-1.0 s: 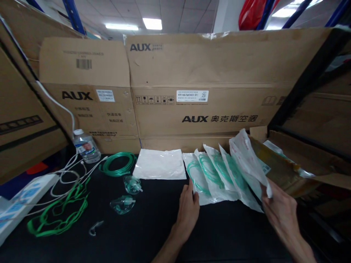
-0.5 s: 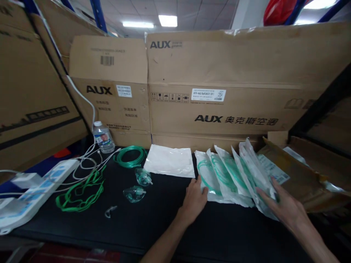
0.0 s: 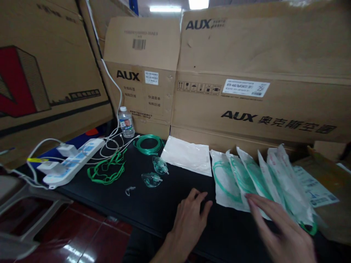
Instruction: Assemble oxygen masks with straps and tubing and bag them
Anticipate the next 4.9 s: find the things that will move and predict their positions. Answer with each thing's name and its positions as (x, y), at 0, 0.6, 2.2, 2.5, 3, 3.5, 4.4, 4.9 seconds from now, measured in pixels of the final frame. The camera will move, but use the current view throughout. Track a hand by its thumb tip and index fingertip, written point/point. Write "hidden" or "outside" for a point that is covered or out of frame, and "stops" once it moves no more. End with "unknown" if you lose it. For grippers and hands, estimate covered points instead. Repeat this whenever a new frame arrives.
clear green oxygen mask: (152, 179) (151, 180) (211, 215) (208, 217) (204, 227) (203, 226) stops
small metal nose clip: hidden hidden (176, 206) (174, 200) (190, 215) (193, 218) stops
left hand: (210, 202)/(209, 194) (201, 225)/(202, 217) (171, 212)/(175, 195) (177, 209)/(180, 203) (196, 224)/(197, 212) (194, 227)/(199, 213) (190, 224)/(200, 214) (191, 224)/(195, 216)
right hand: (253, 213)/(248, 202) (156, 182)/(156, 174) (213, 217)/(206, 208) (206, 225)/(204, 213) (199, 229)/(197, 226) (197, 227)/(195, 231) (198, 232)/(195, 224) (196, 228)/(194, 225)

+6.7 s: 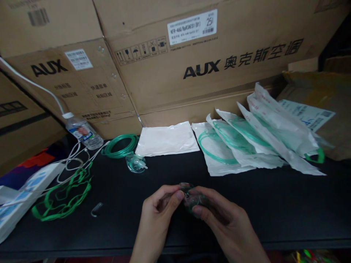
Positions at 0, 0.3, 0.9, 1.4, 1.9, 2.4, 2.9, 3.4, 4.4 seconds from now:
clear green oxygen mask: (193, 199) (193, 199) (191, 200) (192, 199) (192, 201) (192, 205) (195, 207) stops
small metal nose clip: (185, 194) (185, 192) (188, 196) (189, 193) (190, 196) (191, 200) (194, 203) stops
left hand: (187, 191)/(187, 190) (184, 191)/(186, 191) (187, 193)/(188, 195) (187, 194)/(190, 193) (186, 196)/(188, 199) (187, 198)/(188, 205) (191, 201)/(192, 205) stops

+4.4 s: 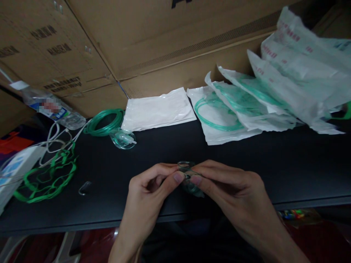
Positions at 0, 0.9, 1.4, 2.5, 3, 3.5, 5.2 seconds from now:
clear green oxygen mask: (191, 180) (185, 175) (186, 172) (185, 181) (193, 183) (194, 178) hidden
small metal nose clip: (188, 176) (182, 169) (183, 168) (182, 175) (185, 169) (180, 175) hidden
left hand: (183, 173)/(184, 177) (177, 165)/(174, 168) (178, 166)/(178, 170) (178, 170)/(176, 177) (181, 169)/(183, 165) (172, 165)/(179, 184) (158, 207)/(155, 183)
right hand: (190, 179)/(179, 172) (188, 178)/(181, 170) (191, 174)/(184, 165) (188, 183)/(180, 176) (196, 167)/(185, 165) (183, 182)/(176, 172) unknown

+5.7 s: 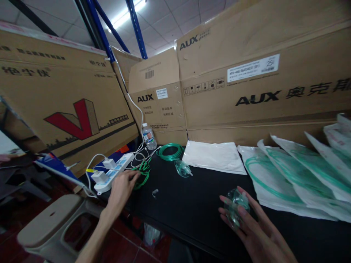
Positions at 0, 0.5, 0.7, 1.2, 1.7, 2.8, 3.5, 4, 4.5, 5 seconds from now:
clear green oxygen mask: (236, 207) (237, 207) (239, 208) (262, 227) (237, 213) (248, 217) (248, 218) (248, 219) (242, 215) (245, 220)
small metal nose clip: hidden hidden hidden hidden hidden (252, 232) (247, 230) (248, 231) (243, 228) hidden
green elastic strap: (142, 173) (134, 151) (159, 143) (231, 226) (229, 194) (229, 186) (231, 184) (232, 184) (228, 182) (229, 182)
left hand: (140, 174)/(141, 175) (129, 104)/(131, 107) (145, 87)/(149, 93) (216, 206)/(212, 203) (212, 218)/(203, 216) (232, 210)/(232, 215) (233, 210)/(236, 215) (236, 214)/(239, 218) (238, 221)/(237, 210) (242, 225)/(235, 201)
right hand: (243, 206)/(238, 191) (244, 207)/(239, 190) (246, 207)/(241, 189) (266, 222)/(250, 206) (239, 206)/(229, 201) (245, 216)/(242, 205) (243, 218)/(241, 206) (244, 219)/(241, 206) (244, 220)/(250, 195) (246, 221)/(240, 220)

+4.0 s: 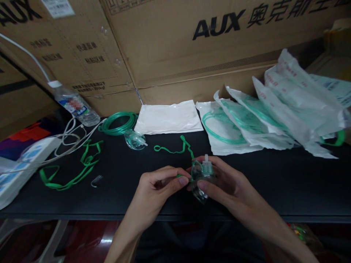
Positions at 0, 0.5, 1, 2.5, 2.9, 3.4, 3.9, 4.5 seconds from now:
clear green oxygen mask: (201, 180) (196, 176) (198, 180) (198, 182) (198, 181) (200, 180) (207, 166) (205, 167)
green elastic strap: (186, 145) (183, 144) (184, 144) (181, 144) (180, 142) (181, 144) (173, 152) (169, 154)
left hand: (189, 178)/(193, 182) (192, 184)/(192, 172) (195, 186)/(190, 162) (191, 191)/(191, 176) (184, 179)/(178, 165) (156, 150)/(159, 147) (149, 144)/(151, 142) (183, 165)/(187, 156)
right hand: (197, 182)/(194, 168) (197, 182)/(204, 152) (199, 181)/(193, 184) (202, 174)/(197, 162) (196, 174)/(192, 165) (197, 174)/(191, 165) (211, 169)/(202, 158) (209, 172)/(210, 160)

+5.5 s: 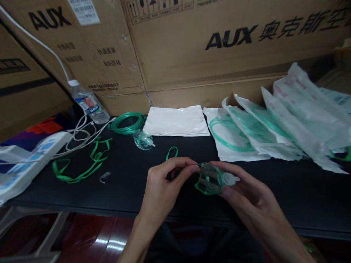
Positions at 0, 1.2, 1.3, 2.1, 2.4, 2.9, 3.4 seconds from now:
clear green oxygen mask: (211, 180) (208, 185) (207, 186) (207, 189) (209, 195) (211, 195) (202, 190)
green elastic strap: (173, 152) (172, 151) (172, 151) (170, 152) (173, 152) (177, 152) (186, 148)
left hand: (195, 166)/(196, 167) (192, 165)/(196, 169) (192, 165)/(195, 169) (197, 173)/(203, 171) (200, 179)/(210, 179) (204, 183)/(214, 177) (200, 187)/(205, 180)
right hand: (219, 185)/(211, 166) (213, 191)/(207, 171) (214, 192)/(208, 172) (225, 183)/(214, 169) (211, 180)/(207, 182) (213, 181)/(212, 183) (211, 181)/(209, 183)

